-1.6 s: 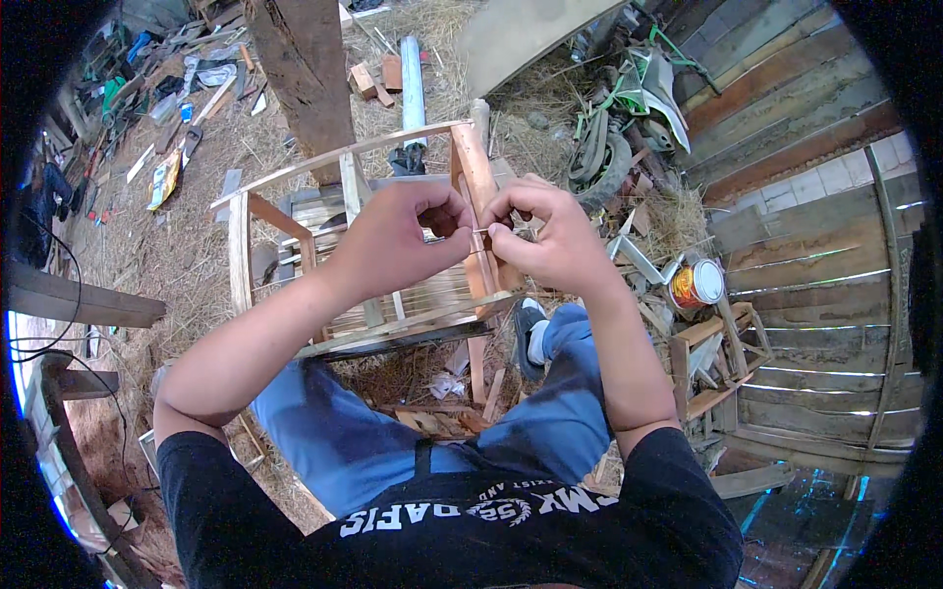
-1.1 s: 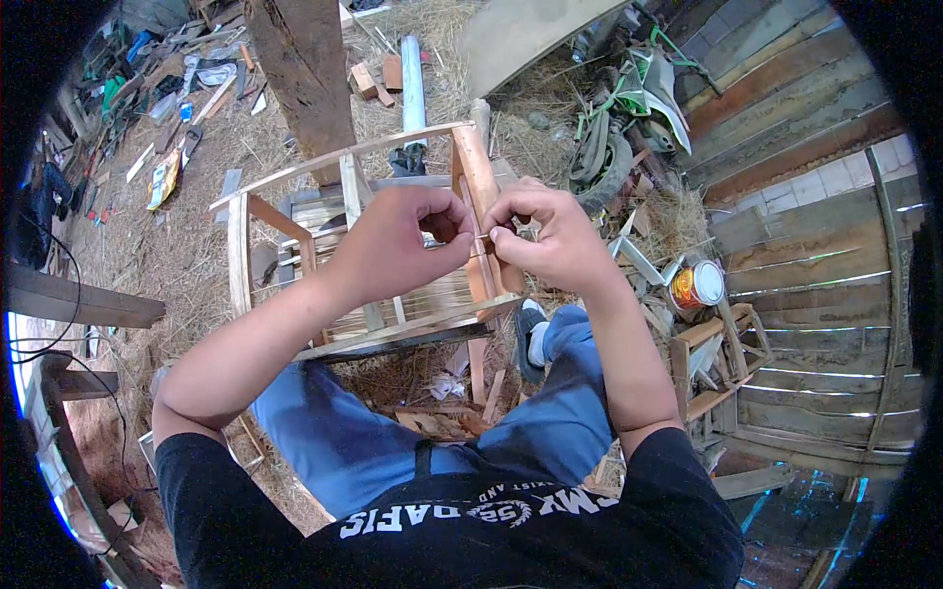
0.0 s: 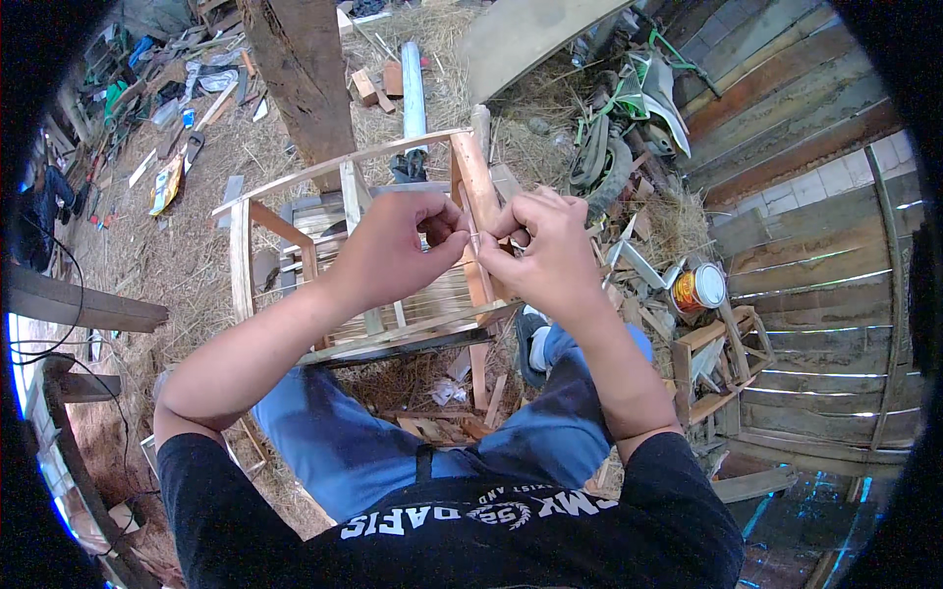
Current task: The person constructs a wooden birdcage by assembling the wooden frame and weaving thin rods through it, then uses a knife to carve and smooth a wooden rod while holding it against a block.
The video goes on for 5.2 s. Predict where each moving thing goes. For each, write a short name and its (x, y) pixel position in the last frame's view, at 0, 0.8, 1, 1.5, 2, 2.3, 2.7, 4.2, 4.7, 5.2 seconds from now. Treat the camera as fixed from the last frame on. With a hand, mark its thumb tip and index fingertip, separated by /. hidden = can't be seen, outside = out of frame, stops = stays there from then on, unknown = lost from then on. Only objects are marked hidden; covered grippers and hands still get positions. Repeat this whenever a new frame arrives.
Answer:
machete with black handle: hidden hidden hidden hidden hidden hidden (483, 208) (586, 275) (585, 344) (535, 356)
right hand: (485, 245)/(506, 243) (495, 242)/(509, 243) (491, 243)/(503, 239) (490, 237)/(495, 232) (494, 236)/(495, 228) (502, 229)/(501, 218) (514, 202)/(515, 191) (577, 286)/(583, 273) (558, 414)/(562, 394) (566, 416)/(549, 402)

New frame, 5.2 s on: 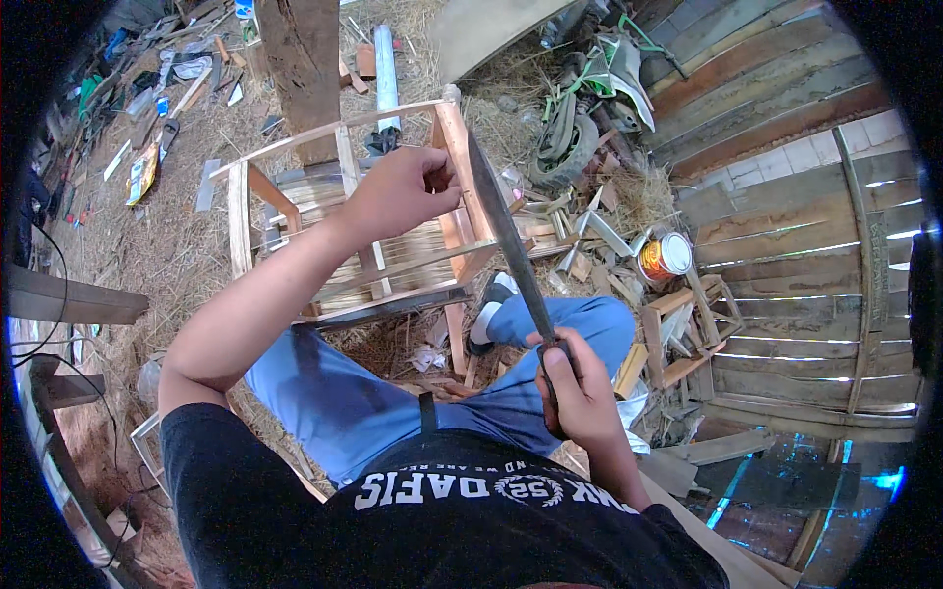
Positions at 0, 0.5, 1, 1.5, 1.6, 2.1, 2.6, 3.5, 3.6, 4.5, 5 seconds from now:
machete with black handle: (523, 272) (510, 270) (512, 266) (505, 256) (503, 254) (512, 268) (539, 257) (533, 192) (518, 190) (580, 146) (511, 171)
thin wooden rod: (461, 191) (462, 189) (464, 188) (465, 188) (464, 186) (471, 191) (467, 187) (454, 175) (452, 173) (444, 183) hidden
left hand: (459, 192)/(442, 196) (457, 196)/(446, 193) (457, 195)/(448, 193) (459, 190)/(453, 186) (461, 191)/(456, 186) (464, 193)/(458, 191) (460, 185)/(452, 188) (450, 182)/(455, 180) (452, 182)/(455, 178) (439, 189)/(432, 184) (424, 181)/(422, 182)
right hand: (549, 349)/(532, 339) (542, 344)/(527, 338) (543, 342)/(531, 340) (540, 331)/(536, 339) (541, 327)/(536, 338) (546, 349)/(546, 357) (581, 326)/(556, 348) (540, 222)/(531, 245) (520, 210)/(513, 232) (542, 240)/(533, 237) (486, 228)/(497, 205)

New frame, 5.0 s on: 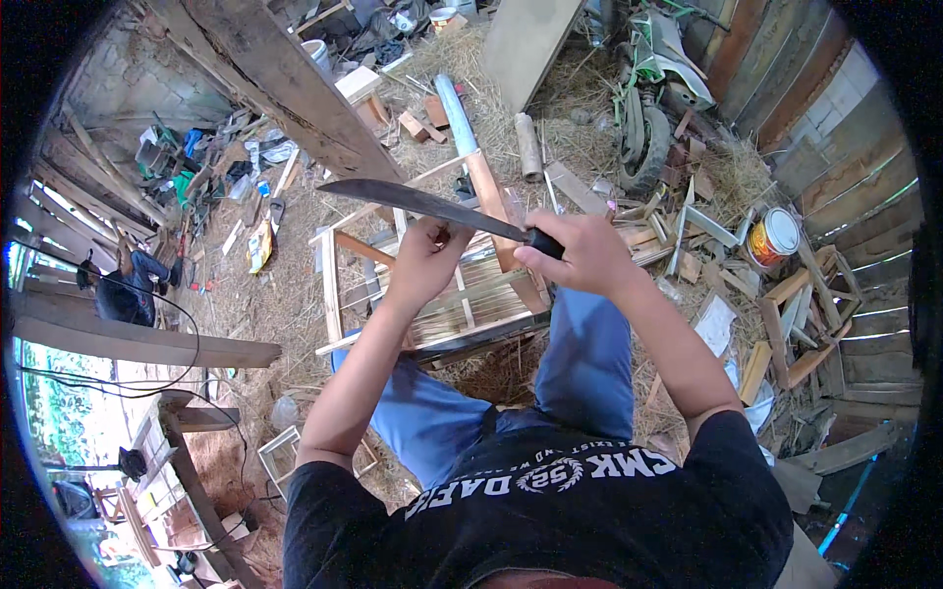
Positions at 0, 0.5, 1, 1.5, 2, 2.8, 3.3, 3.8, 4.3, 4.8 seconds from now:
machete with black handle: (464, 218) (451, 226) (445, 227) (448, 224) (527, 155) (497, 241) (506, 244) (496, 244) (490, 240) (488, 239)
left hand: (466, 226)/(468, 226) (455, 227)/(457, 216) (453, 235)/(454, 222) (445, 234)/(447, 223) (462, 234)/(459, 230) (459, 232)/(457, 231) (465, 233)/(463, 229) stops
right hand: (521, 258)/(534, 232) (513, 255)/(520, 227) (508, 250)/(513, 222) (519, 245)/(517, 219) (580, 215)/(582, 203) (523, 254)/(507, 275) (522, 255)/(509, 272) (507, 258)/(499, 272) (493, 245)/(494, 269) (489, 243)/(493, 267)

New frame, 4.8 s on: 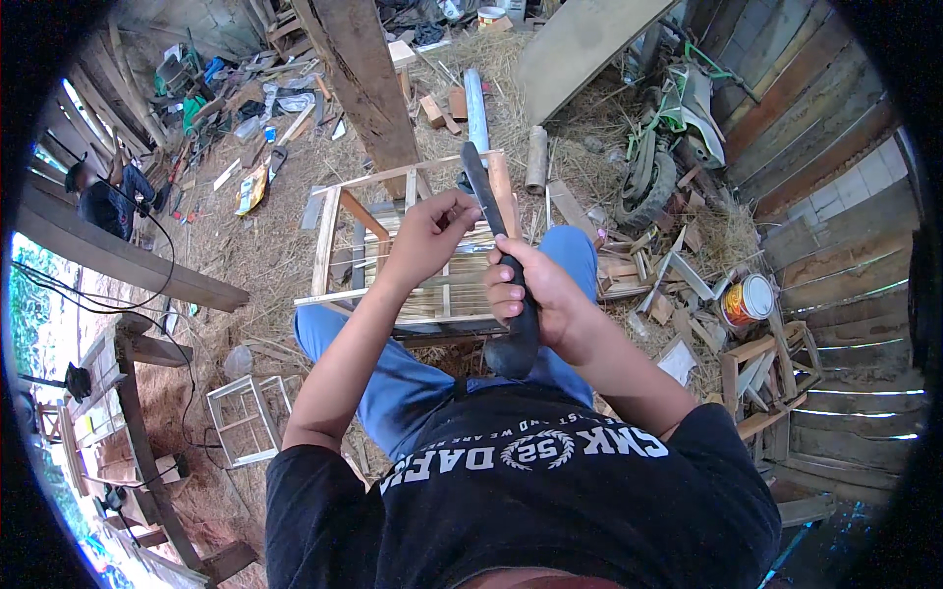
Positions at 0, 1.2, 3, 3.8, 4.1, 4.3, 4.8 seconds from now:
machete with black handle: (497, 231) (491, 227) (572, 223) (505, 191) (485, 208) (482, 208) (445, 210)
thin wooden rod: (482, 211) (477, 208) (489, 218) (484, 224) (483, 232) stops
left hand: (475, 215)/(475, 214) (472, 212)/(469, 214) (483, 219)/(481, 215) (482, 228)/(470, 234) (481, 235)/(471, 240) (482, 233)/(472, 236) (475, 234)/(472, 232)
right hand: (496, 236)/(495, 258) (490, 229)/(490, 249) (574, 224)/(571, 241) (526, 210)/(529, 208) (516, 216)/(510, 203) (508, 215)/(499, 201) (491, 219)/(477, 202)

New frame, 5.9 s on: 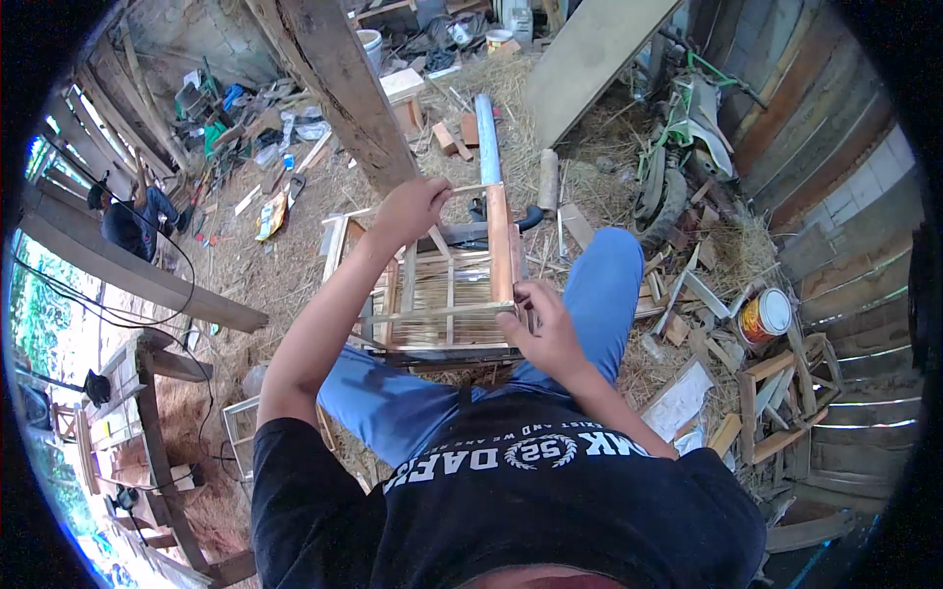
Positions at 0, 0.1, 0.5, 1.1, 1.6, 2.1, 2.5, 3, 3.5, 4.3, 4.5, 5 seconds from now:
wooden birdcage frame: (427, 277) (425, 276) (434, 271) (651, 382) (614, 375) (586, 374) (591, 366) stops
thin wooden rod: hidden hidden hidden hidden (550, 299) (521, 297) (515, 287) (505, 274) (501, 273) (502, 272) (502, 273) (518, 278)
left hand: (449, 194)/(446, 192) (442, 193)/(440, 190) (355, 165)/(351, 173) (488, 364)/(473, 388) (500, 323)/(495, 291) (488, 316)/(486, 289) (485, 314)/(484, 292) (483, 311)/(484, 289) (483, 312)/(483, 290) (487, 311)/(484, 287) (486, 312)/(481, 287) (486, 319)/(486, 295)
right hand: (505, 314)/(516, 293) (496, 318)/(510, 297) (582, 169)/(570, 137) (623, 170)/(606, 178) (556, 250)/(538, 228) (561, 305)/(552, 288) (530, 296)/(513, 282) (506, 284)/(500, 278) stops

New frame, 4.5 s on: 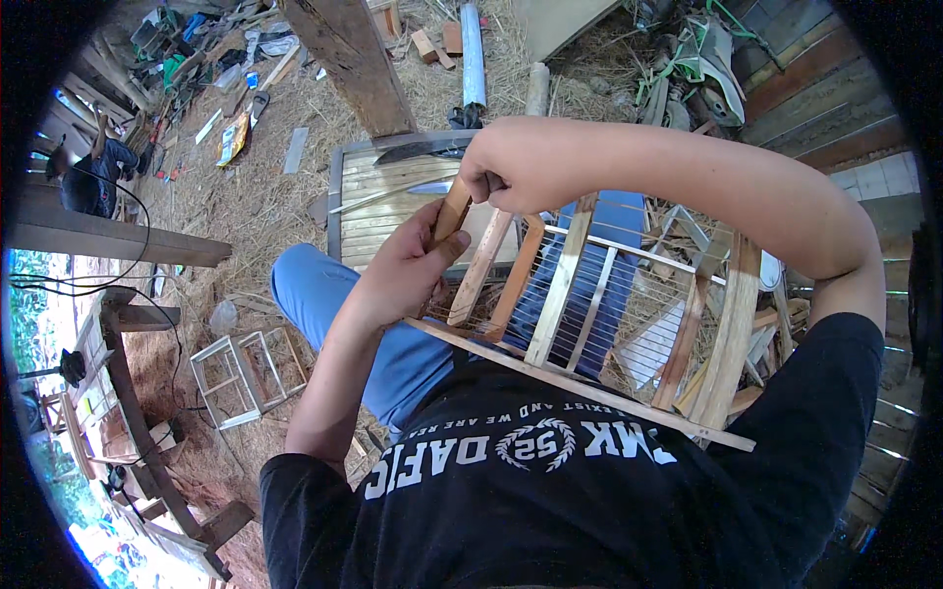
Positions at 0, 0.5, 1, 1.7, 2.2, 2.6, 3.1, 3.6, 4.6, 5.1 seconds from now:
wooden birdcage frame: (585, 299) (586, 300) (592, 294) (615, 293) (606, 289) (605, 296) stops
thin wooden rod: (492, 187) (512, 194) (531, 202) (544, 218) (539, 215) (516, 220) (526, 226) (535, 232) (539, 209) (544, 211)
left hand: (471, 233)/(464, 203) (471, 241)/(470, 212) (461, 236)/(469, 218) (464, 219)/(481, 209) (473, 222)/(489, 212) (473, 221)/(490, 216) stops
right hand: (503, 194)/(493, 193) (503, 197)/(496, 194) (577, 176)/(577, 168) (687, 196)/(671, 184) (579, 220)/(579, 200) (538, 226)/(547, 209) (520, 236)/(536, 226) (560, 240)/(571, 227) (574, 245)/(589, 233) (599, 220)/(616, 202)

